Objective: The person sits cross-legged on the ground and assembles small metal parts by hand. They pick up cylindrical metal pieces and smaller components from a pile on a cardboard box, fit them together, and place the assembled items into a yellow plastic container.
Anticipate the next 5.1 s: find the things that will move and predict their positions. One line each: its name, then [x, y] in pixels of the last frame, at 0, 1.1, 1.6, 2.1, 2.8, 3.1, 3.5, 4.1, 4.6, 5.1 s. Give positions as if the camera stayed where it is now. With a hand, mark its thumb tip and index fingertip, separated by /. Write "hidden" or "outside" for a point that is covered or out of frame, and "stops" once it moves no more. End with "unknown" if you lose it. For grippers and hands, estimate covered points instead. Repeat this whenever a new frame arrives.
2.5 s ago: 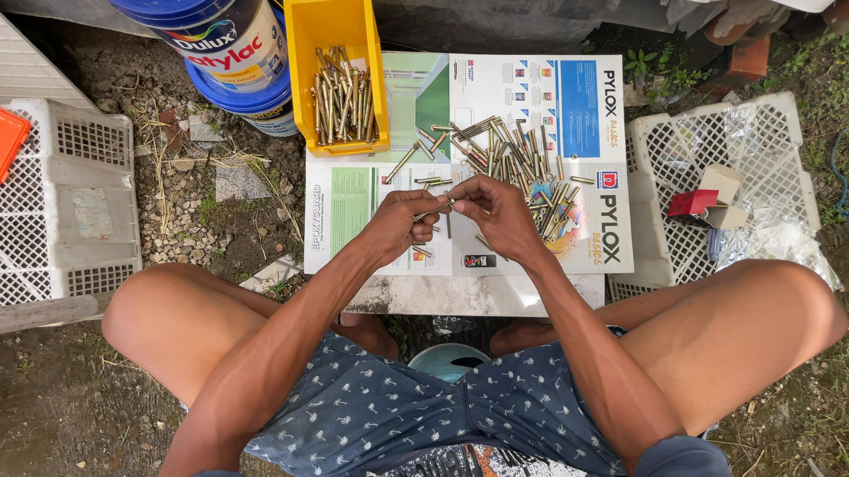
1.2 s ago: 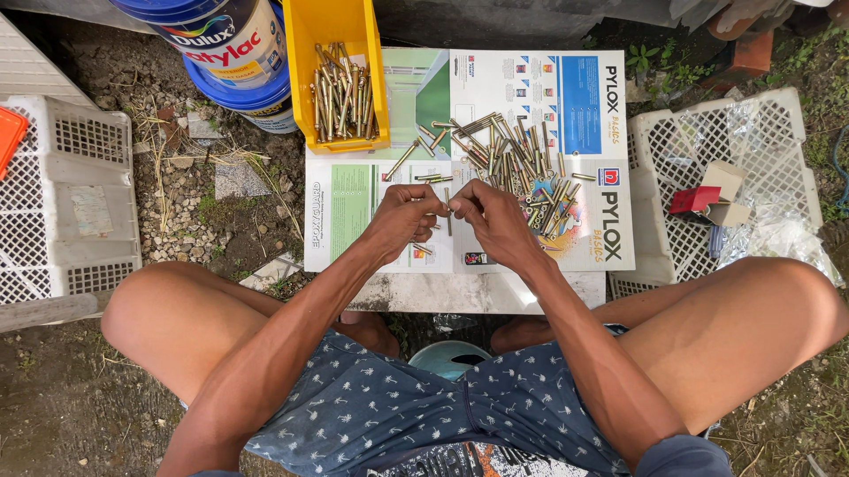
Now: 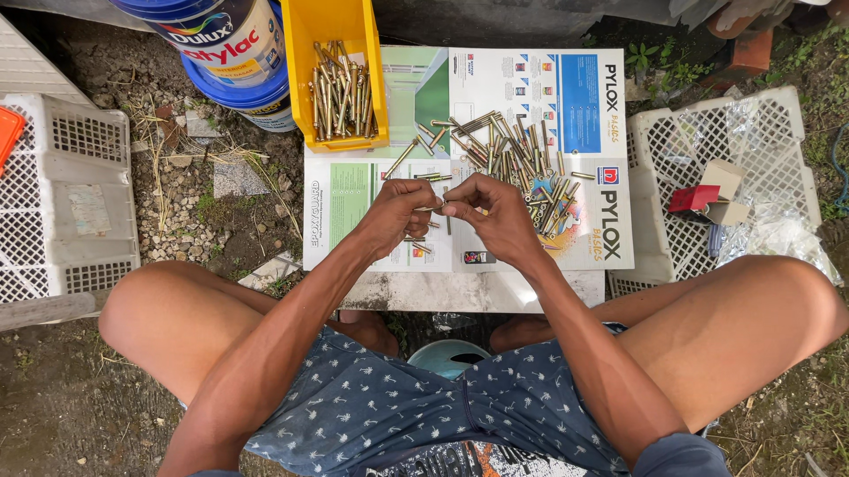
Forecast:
small metal nut: hidden hidden hidden [480, 222] [458, 209] [455, 210] [455, 211] [456, 214] [453, 220] [453, 222]
left hand: [437, 205]/[430, 208] [424, 184]/[418, 196] [437, 192]/[432, 201] [437, 193]/[436, 200] [448, 205]/[446, 213] [446, 208]/[445, 215] [447, 211]/[444, 216] [447, 213]/[444, 219] [453, 214]/[443, 227] [453, 210]/[436, 226]
right hand: [444, 203]/[446, 194] [501, 216]/[499, 209] [486, 237]/[493, 235] [483, 232]/[484, 227] [462, 215]/[461, 199] [460, 215]/[459, 201] [459, 216]/[458, 203] [454, 229]/[463, 206] [448, 229]/[452, 220] [446, 241]/[459, 215]

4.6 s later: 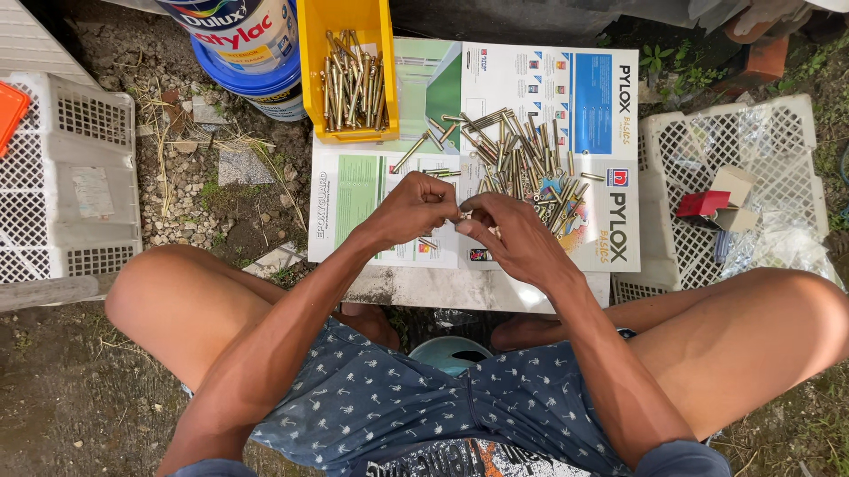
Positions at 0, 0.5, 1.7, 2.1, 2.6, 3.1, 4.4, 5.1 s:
brass-coloured anchor bolt: [451, 213] [450, 216] [454, 218] [465, 186] [457, 178] [453, 181] [458, 179] [441, 187]
left hand: [465, 209]/[454, 222] [465, 205]/[447, 221] [460, 208]/[449, 221] [439, 164]/[441, 170] [455, 183]/[456, 167] [459, 188]/[461, 177] [457, 182]/[461, 175] [443, 167]/[445, 164]
right hand: [460, 224]/[464, 215] [458, 236]/[472, 210] [457, 227]/[466, 222] [480, 199]/[482, 191] [482, 191]/[476, 199] [486, 190]/[472, 217] [476, 199]/[477, 208] [452, 210]/[458, 207]

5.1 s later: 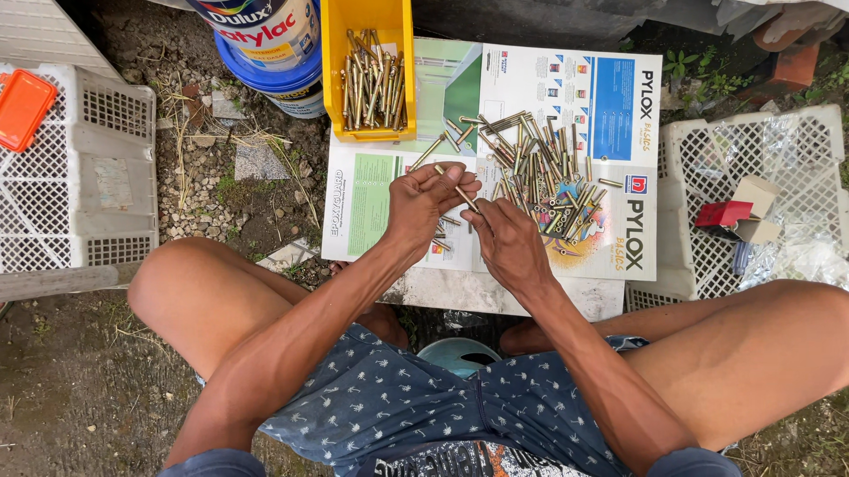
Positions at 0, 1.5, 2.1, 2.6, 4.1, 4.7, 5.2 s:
brass-coloured anchor bolt: [458, 189] [458, 178] [448, 176] [356, 84] hidden hidden hidden
left hand: [460, 169]/[463, 166] [474, 182]/[460, 144] [456, 169]/[446, 140] [365, 77]/[335, 56] [468, 187]/[471, 177] [491, 194]/[485, 183] [486, 190]/[482, 178]
right hand: [468, 213]/[474, 210] [477, 203]/[464, 225] [492, 192]/[457, 216] [497, 207]/[480, 223] [594, 162]/[581, 171] [577, 193]/[574, 193] [535, 200]/[538, 199]

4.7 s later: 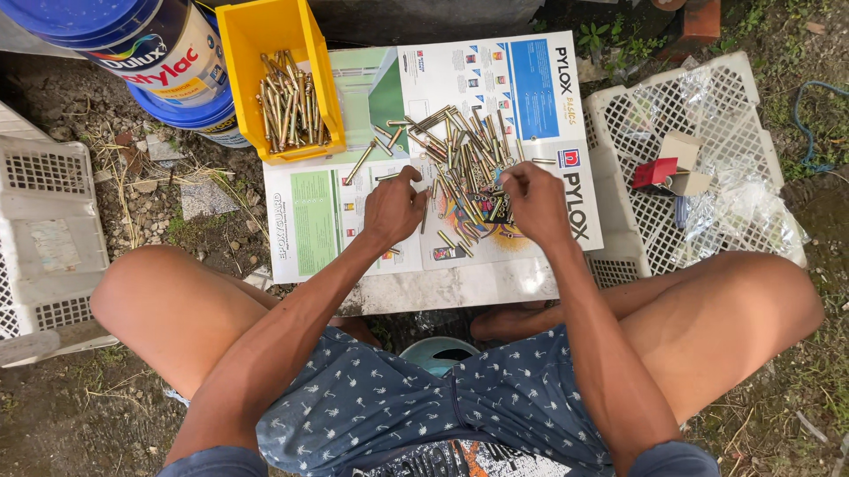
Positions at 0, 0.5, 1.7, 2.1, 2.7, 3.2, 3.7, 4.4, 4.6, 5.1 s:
brass-coloured anchor bolt: hidden [465, 197] [408, 179] [362, 163] [361, 171] [363, 171] [365, 172] [383, 179] [402, 190] [373, 169]
short metal sleeve: hidden hidden hidden hidden hidden hidden [403, 201] [403, 189] [419, 199] [387, 175]
left hand: [423, 193]/[417, 183] [417, 190]/[413, 179] [394, 158]/[404, 157] [340, 144]/[348, 139] [345, 152]/[352, 151] [348, 152]/[355, 151] [347, 154]/[356, 152] [362, 157]/[373, 155] [395, 181]/[405, 179] [346, 153]/[360, 150]
right hand: [503, 178]/[502, 178] [471, 190]/[475, 189] [431, 188]/[431, 185] [410, 203]/[401, 203] [409, 197]/[408, 199] [397, 233]/[394, 223] [399, 208]/[401, 197] [399, 195]/[404, 184] [399, 196]/[400, 185] [402, 192]/[411, 174]

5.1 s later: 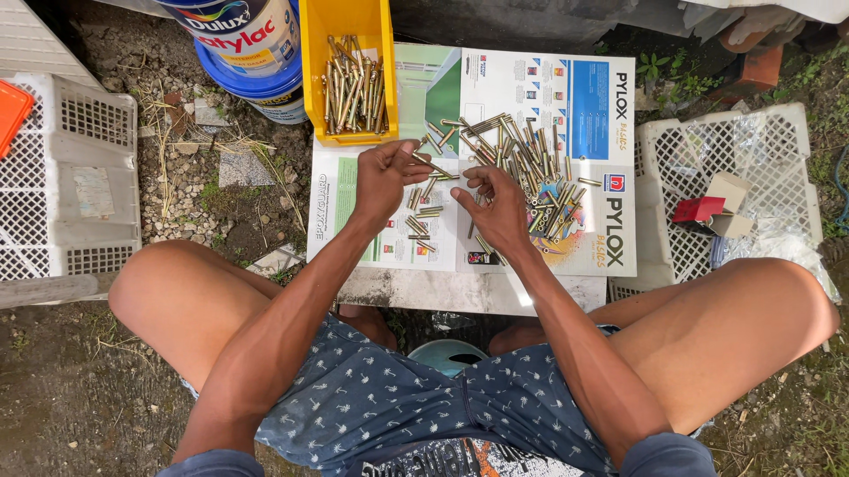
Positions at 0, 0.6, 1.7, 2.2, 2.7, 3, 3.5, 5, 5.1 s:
brass-coloured anchor bolt: [430, 164] [414, 160] [425, 169] [407, 166] [416, 166] [424, 167] stops
left hand: [408, 145]/[420, 144] [411, 149]/[401, 136] [430, 166]/[416, 143] [409, 160]/[391, 138] [415, 160]/[399, 142] [423, 161]/[408, 143] stops
right hand: [455, 191]/[467, 175] [442, 223]/[443, 216] [459, 172]/[446, 172] [439, 196]/[441, 196] [450, 190]/[452, 187] [449, 185]/[451, 181] [450, 184]/[453, 181] [455, 188]/[458, 179] [457, 189]/[461, 178]

